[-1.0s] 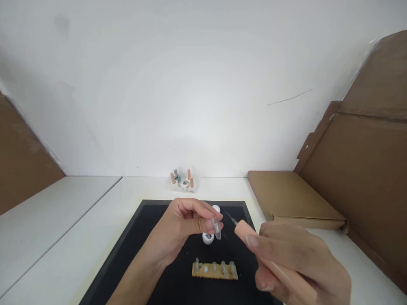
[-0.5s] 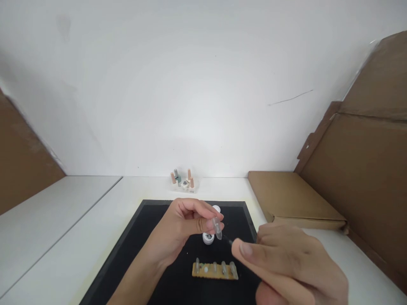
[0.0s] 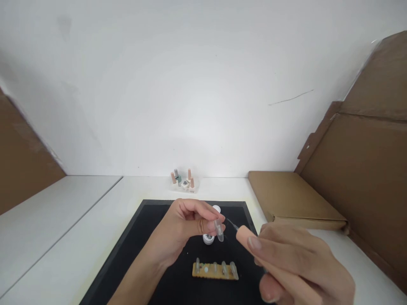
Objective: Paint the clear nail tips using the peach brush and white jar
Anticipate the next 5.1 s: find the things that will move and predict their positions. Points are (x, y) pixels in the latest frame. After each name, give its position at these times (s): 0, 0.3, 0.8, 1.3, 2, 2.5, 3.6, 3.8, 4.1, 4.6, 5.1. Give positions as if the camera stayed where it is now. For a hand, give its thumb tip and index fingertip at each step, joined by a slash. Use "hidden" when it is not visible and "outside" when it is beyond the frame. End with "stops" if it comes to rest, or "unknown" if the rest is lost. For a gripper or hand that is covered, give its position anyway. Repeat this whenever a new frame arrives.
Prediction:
peach-handled nail brush: (275, 263) (279, 270) (269, 262) (275, 262) (259, 263) (313, 280) (403, 273) outside (404, 273) (402, 272) (398, 270)
clear nail tip on stand: (219, 230) (219, 231) (219, 232) (218, 231) (218, 230) (223, 217) (198, 246) (195, 243) (194, 244) (204, 251) (212, 259)
left hand: (223, 225)/(216, 222) (223, 224)/(216, 222) (223, 226)/(215, 223) (223, 224)/(214, 222) (223, 223)/(214, 220) (223, 216)/(217, 216) (205, 250)/(202, 242) (200, 246)/(198, 243) (202, 248)/(198, 245) (212, 255)/(208, 262) (216, 261)/(216, 266)
right hand: (257, 275)/(241, 241) (272, 296)/(244, 249) (262, 272)/(238, 243) (263, 265)/(243, 241) (251, 257)/(233, 255) (293, 275)/(280, 269) (355, 258)/(369, 268) (356, 257)/(377, 270) (357, 259)/(375, 274) (356, 258)/(368, 264) (359, 260)/(369, 263)

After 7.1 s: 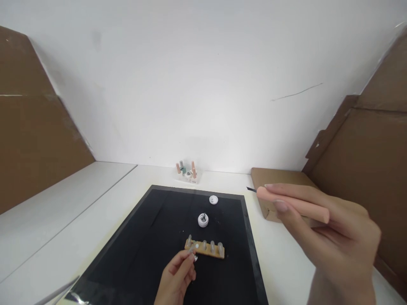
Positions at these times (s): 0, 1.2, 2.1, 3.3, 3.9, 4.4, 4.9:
clear nail tip on stand: hidden (204, 244) (209, 247) (219, 251) stops
clear nail tip on stand: (205, 244) (205, 244) (205, 244) (205, 244) (219, 252) stops
left hand: (196, 254)/(196, 252) (198, 246)/(200, 246) (201, 257)/(208, 250) (204, 260)/(208, 244) (209, 259)/(212, 251) stops

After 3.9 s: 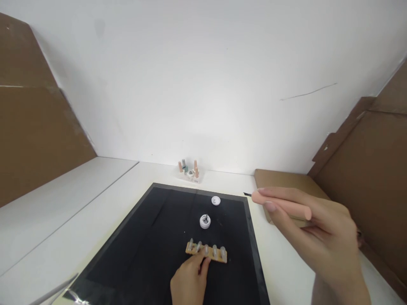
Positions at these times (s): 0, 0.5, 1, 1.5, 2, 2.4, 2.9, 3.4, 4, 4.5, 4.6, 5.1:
peach-handled nail brush: (279, 204) (280, 204) (278, 204) (277, 205) (278, 205) (277, 204) (277, 204) (276, 204) (255, 196) (219, 206) (215, 207) (207, 207)
clear nail tip on stand: (206, 250) (206, 250) (207, 249) (208, 250) (208, 250) (211, 252) (213, 254) (216, 260) (199, 230) (195, 154) (191, 151) (177, 148)
wooden nail tip holder: (207, 253) (207, 253) (207, 253) (209, 255) (208, 256) (211, 259) (213, 262) (213, 264) (211, 261) stops
left hand: (202, 257)/(206, 250) (202, 257)/(206, 251) (202, 255)/(207, 250) (202, 253)/(209, 252) (202, 254)/(209, 256) (205, 256)/(213, 258) (207, 256)/(215, 263) (211, 261)/(218, 267) (199, 236)/(202, 236) (204, 161)/(205, 164) (200, 158)/(202, 160) (188, 159)/(188, 157)
right hand: (265, 204)/(260, 201) (265, 202)/(260, 200) (265, 203)/(259, 203) (265, 203)/(259, 204) (265, 202)/(258, 204) (265, 202)/(258, 205) (267, 202)/(258, 207) (267, 204)/(258, 206) (246, 196)/(244, 207) (221, 210)/(213, 213) (219, 211)/(211, 215) (211, 211)/(201, 213)

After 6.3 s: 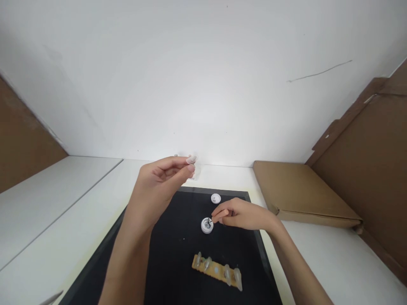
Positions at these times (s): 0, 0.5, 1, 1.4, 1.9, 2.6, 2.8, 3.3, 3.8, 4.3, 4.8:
peach-handled nail brush: (219, 216) (243, 190) (291, 190) (309, 207) (305, 215) (310, 226) (306, 225) (314, 230) (309, 233) (323, 233) (306, 219)
clear nail tip on stand: (191, 160) (196, 163) (212, 179) (233, 191) (237, 196) (236, 194) (238, 195) (238, 196) (239, 200) (234, 198) (237, 209)
left hand: (195, 167)/(194, 163) (202, 168)/(200, 169) (221, 185)/(214, 188) (235, 203)/(226, 199) (239, 204)/(230, 204) (235, 200)/(230, 197) (236, 203)/(232, 202) (238, 201)/(231, 201) (237, 204)/(234, 199) (233, 200)/(233, 195) (236, 207)/(239, 203)
right hand: (221, 221)/(214, 226) (244, 185)/(228, 190) (302, 198)/(276, 180) (314, 214)/(286, 195) (288, 215)/(276, 209) (287, 225)/(279, 219) (284, 223)/(270, 217) (287, 227)/(269, 212) (285, 230)/(268, 223) (292, 225)/(278, 220) (291, 215)/(272, 213)

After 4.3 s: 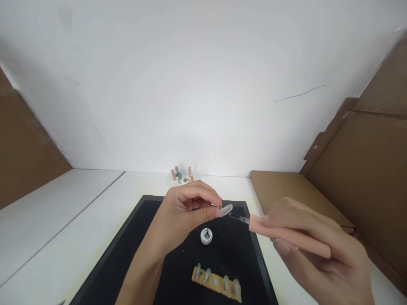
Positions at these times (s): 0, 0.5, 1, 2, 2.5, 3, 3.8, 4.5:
peach-handled nail brush: (284, 234) (277, 225) (275, 225) (281, 229) (272, 232) (274, 231) (281, 236) (279, 233)
clear nail tip on stand: (226, 210) (228, 219) (227, 214) (225, 212) (229, 211) (231, 211) (234, 210) (236, 211)
left hand: (225, 211)/(225, 208) (228, 217)/(230, 214) (228, 214)/(230, 210) (224, 209)/(229, 206) (228, 206)/(233, 206) (230, 208)/(233, 207) stops
right hand: (267, 230)/(253, 225) (268, 222)/(253, 221) (260, 225)/(254, 222) (262, 227)/(253, 223) (258, 230)/(249, 229) (257, 227)/(246, 224) (263, 231)/(258, 239) (260, 227)/(252, 227)

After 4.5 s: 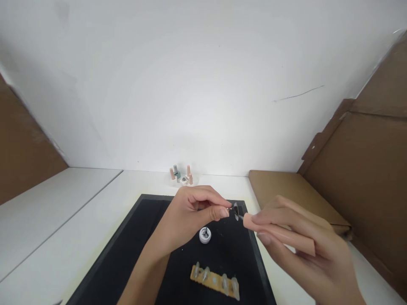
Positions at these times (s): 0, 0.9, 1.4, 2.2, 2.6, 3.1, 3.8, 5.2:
peach-handled nail brush: (275, 232) (282, 232) (272, 225) (270, 227) (273, 227) (274, 227) (279, 228) (270, 226)
clear nail tip on stand: (235, 211) (226, 206) (224, 209) (226, 201) (222, 197) (223, 198) (225, 200) (229, 205)
left hand: (232, 210)/(234, 208) (224, 205)/(226, 203) (224, 203)/(228, 203) (225, 196)/(227, 199) (220, 195)/(224, 191) (220, 195)/(224, 199) (224, 199)/(226, 200) (226, 202)/(229, 202)
right hand: (257, 227)/(250, 226) (263, 229)/(255, 217) (248, 225)/(246, 214) (254, 219)/(247, 223) (253, 222)/(250, 213) (255, 220)/(249, 219) (259, 220)/(252, 217) (251, 222)/(247, 216)

